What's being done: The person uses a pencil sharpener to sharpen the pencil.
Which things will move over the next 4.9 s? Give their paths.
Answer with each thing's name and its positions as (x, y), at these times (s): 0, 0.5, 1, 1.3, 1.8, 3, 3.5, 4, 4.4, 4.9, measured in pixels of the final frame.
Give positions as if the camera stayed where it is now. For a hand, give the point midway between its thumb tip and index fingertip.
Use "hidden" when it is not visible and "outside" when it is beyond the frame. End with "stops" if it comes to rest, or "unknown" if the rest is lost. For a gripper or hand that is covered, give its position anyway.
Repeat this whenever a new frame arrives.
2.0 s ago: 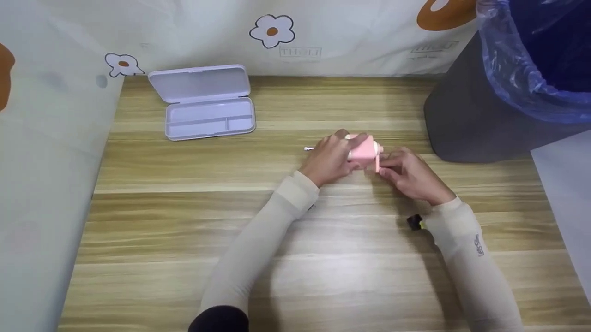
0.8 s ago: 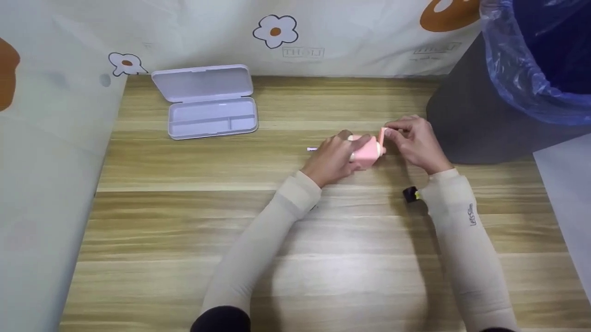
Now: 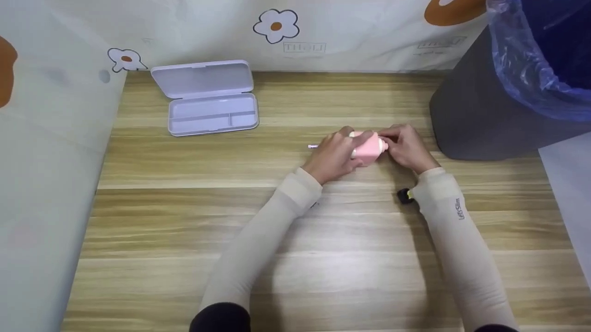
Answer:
pink pencil sharpener crank handle: (382, 140) (385, 147) (380, 156) (381, 160) (388, 151) (382, 137) (386, 146) (382, 154) (381, 160) (385, 156)
right hand: (372, 141) (375, 155) (372, 164) (375, 169) (387, 154) (374, 135) (377, 152) (371, 163) (375, 169) (384, 164)

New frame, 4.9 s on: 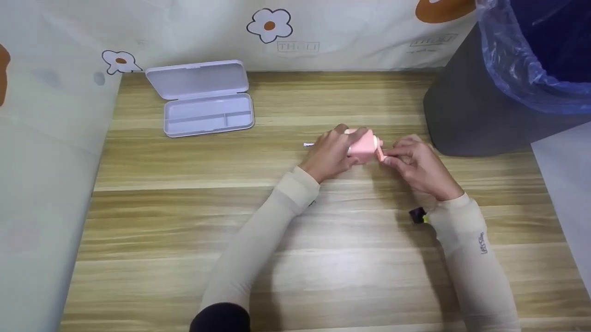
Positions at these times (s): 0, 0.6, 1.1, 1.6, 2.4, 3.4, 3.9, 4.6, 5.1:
pink pencil sharpener crank handle: (380, 153) (381, 134) (376, 131) (379, 138) (376, 150) (381, 150) (380, 132) (379, 138) (379, 146)
right hand: (380, 160) (381, 132) (373, 124) (368, 136) (366, 160) (381, 156) (378, 127) (368, 136) (368, 156)

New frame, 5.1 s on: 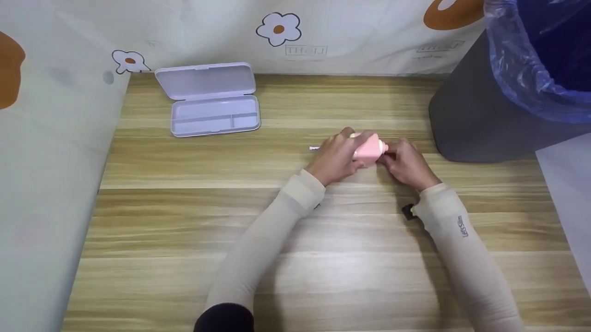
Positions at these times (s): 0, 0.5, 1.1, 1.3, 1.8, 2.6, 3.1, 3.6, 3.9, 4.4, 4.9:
pink pencil sharpener crank handle: (384, 150) (381, 161) (386, 156) (387, 152) (387, 139) (386, 148) (381, 156) (383, 161) (386, 157) (387, 142) (383, 135)
right hand: (373, 160) (376, 171) (385, 162) (386, 156) (385, 137) (378, 153) (374, 167) (380, 169) (386, 162) (386, 139) (381, 128)

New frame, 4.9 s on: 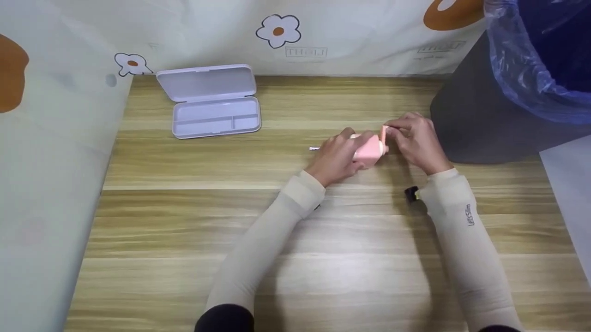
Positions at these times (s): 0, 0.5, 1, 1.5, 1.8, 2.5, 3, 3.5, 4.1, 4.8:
pink pencil sharpener crank handle: (383, 136) (385, 146) (383, 154) (381, 163) (385, 160) (388, 145) (387, 139) (384, 141) (384, 154) (385, 160)
right hand: (381, 129) (375, 147) (372, 163) (378, 172) (385, 166) (388, 145) (385, 135) (375, 138) (373, 164) (383, 168)

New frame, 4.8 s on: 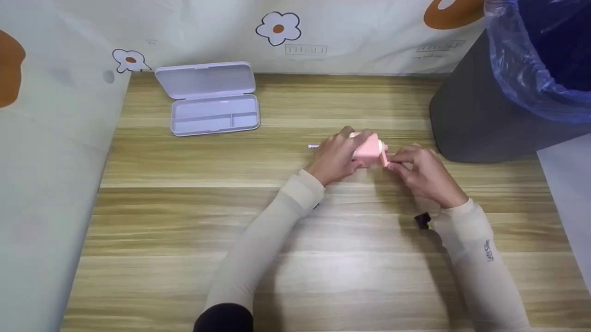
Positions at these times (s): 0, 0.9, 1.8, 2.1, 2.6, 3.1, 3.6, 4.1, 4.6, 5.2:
pink pencil sharpener crank handle: (384, 159) (385, 135) (386, 148) (382, 153) (381, 161) (384, 158) (387, 150) (385, 136) (383, 138) (383, 152)
right hand: (382, 167) (382, 128) (376, 154) (372, 163) (377, 171) (383, 167) (387, 154) (384, 131) (374, 136) (371, 162)

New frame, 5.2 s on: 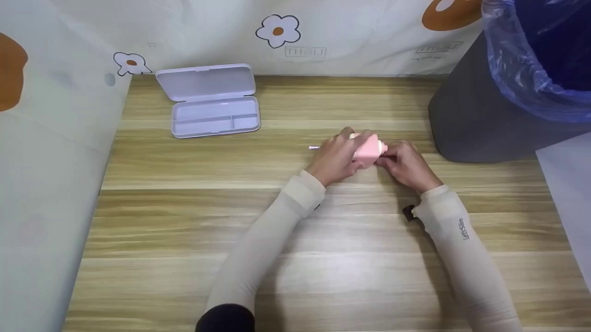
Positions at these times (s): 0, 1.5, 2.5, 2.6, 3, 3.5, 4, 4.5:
right hand: (371, 163) (384, 141) (375, 147) (376, 153) (372, 166) (379, 172) (385, 162) (385, 140)

